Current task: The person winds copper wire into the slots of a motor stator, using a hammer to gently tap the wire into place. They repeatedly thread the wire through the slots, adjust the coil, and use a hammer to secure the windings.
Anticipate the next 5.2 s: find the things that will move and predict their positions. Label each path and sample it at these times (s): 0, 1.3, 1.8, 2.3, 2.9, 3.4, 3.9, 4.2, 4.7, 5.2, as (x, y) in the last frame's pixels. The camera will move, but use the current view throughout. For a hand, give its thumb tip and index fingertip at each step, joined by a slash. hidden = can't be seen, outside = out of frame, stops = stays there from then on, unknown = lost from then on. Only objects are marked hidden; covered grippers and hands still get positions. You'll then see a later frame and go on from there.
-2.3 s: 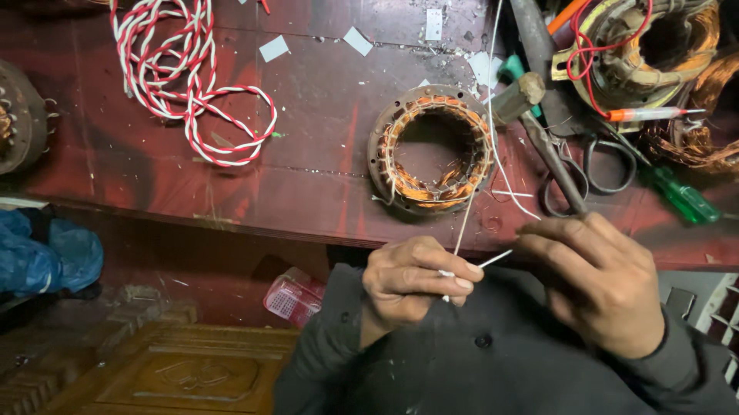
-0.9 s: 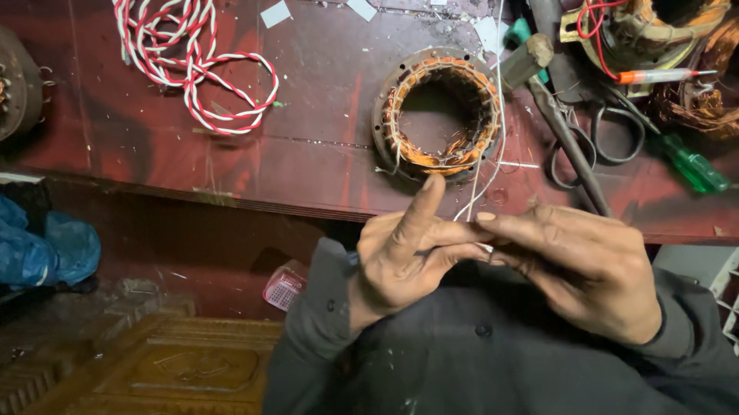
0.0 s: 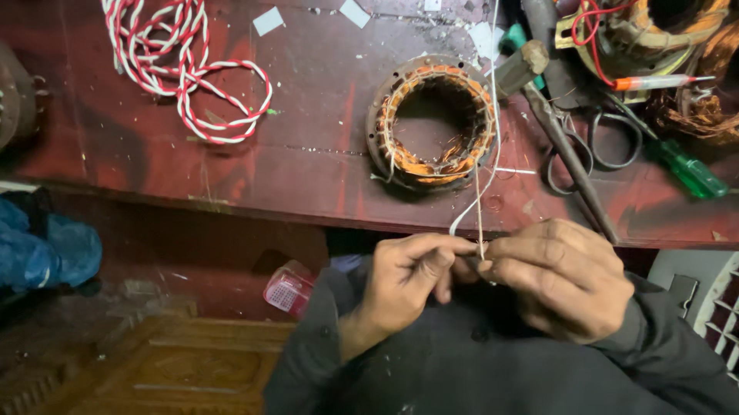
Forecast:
white binding string: (469, 210) (475, 173) (475, 174) (462, 176) (449, 181) (501, 113) (510, 122) (512, 129) (518, 217) (558, 184)
left hand: (455, 251)/(477, 244) (450, 162)/(470, 130) (464, 177)/(464, 169) (454, 169)/(432, 163) (423, 173)/(408, 176) (426, 175)/(423, 171) (457, 196)/(447, 187) (479, 208)/(470, 200) (489, 201)/(480, 195) (482, 181)/(476, 174)
right hand: (509, 274)/(496, 258) (488, 195)/(479, 189) (490, 179)/(498, 161) (483, 185)/(475, 180) (478, 179)/(475, 173) (489, 199)/(460, 173) (478, 190)/(480, 167) (472, 191)/(488, 181) (508, 302)/(509, 287) (554, 235)/(554, 219)

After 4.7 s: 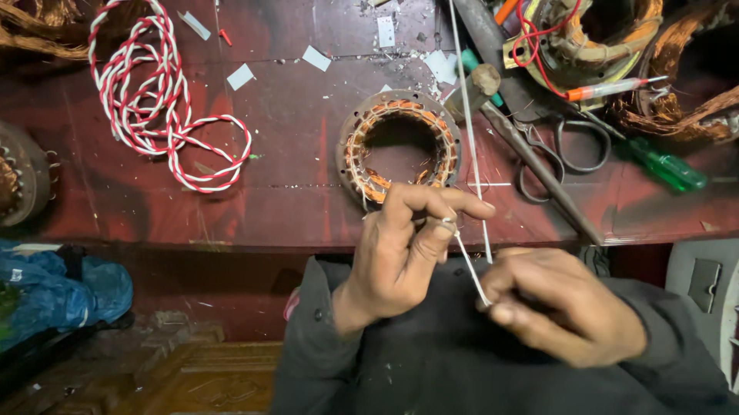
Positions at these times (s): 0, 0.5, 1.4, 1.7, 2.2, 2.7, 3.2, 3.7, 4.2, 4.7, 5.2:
white binding string: (482, 231) (517, 194) (560, 203) (523, 184) (508, 186) (484, 180) (461, 193) (417, 175) (412, 149) (417, 153) (418, 157)
copper-wound motor stator: (398, 149) (398, 149) (398, 149) (398, 149) (398, 149) (397, 176) (404, 184) (387, 160) stops
small hammer: (516, 144) (516, 144) (516, 144) (516, 144) (507, 145) (479, 146) (450, 143) (461, 158) stops
large black scissors: (529, 101) (529, 101) (529, 101) (529, 101) (529, 101) (529, 101) (529, 101) (529, 101) (505, 58) (511, 61) (493, 71)
green-handled pliers: (468, 61) (468, 61) (468, 61) (468, 61) (468, 61) (468, 61) (468, 61) (468, 61) (468, 61) (468, 61) (455, 85)
left hand: (445, 221)/(437, 216) (443, 200)/(437, 194) (443, 238)/(434, 236) (414, 237)/(410, 231) (376, 232)/(378, 223) (344, 249)/(352, 244) (362, 268)/(357, 261) (381, 250)/(373, 250) (368, 242)/(367, 240) (362, 237)/(361, 237) (362, 240)/(358, 236)
right hand: (487, 313)/(486, 298) (524, 243)/(520, 228) (617, 226)/(623, 211) (595, 199)/(600, 186) (525, 209)/(551, 174) (505, 203)/(518, 174) (472, 199)/(476, 164) (421, 124)/(428, 79) (492, 105)/(495, 96) (493, 114)/(499, 57) (469, 128)/(469, 85)

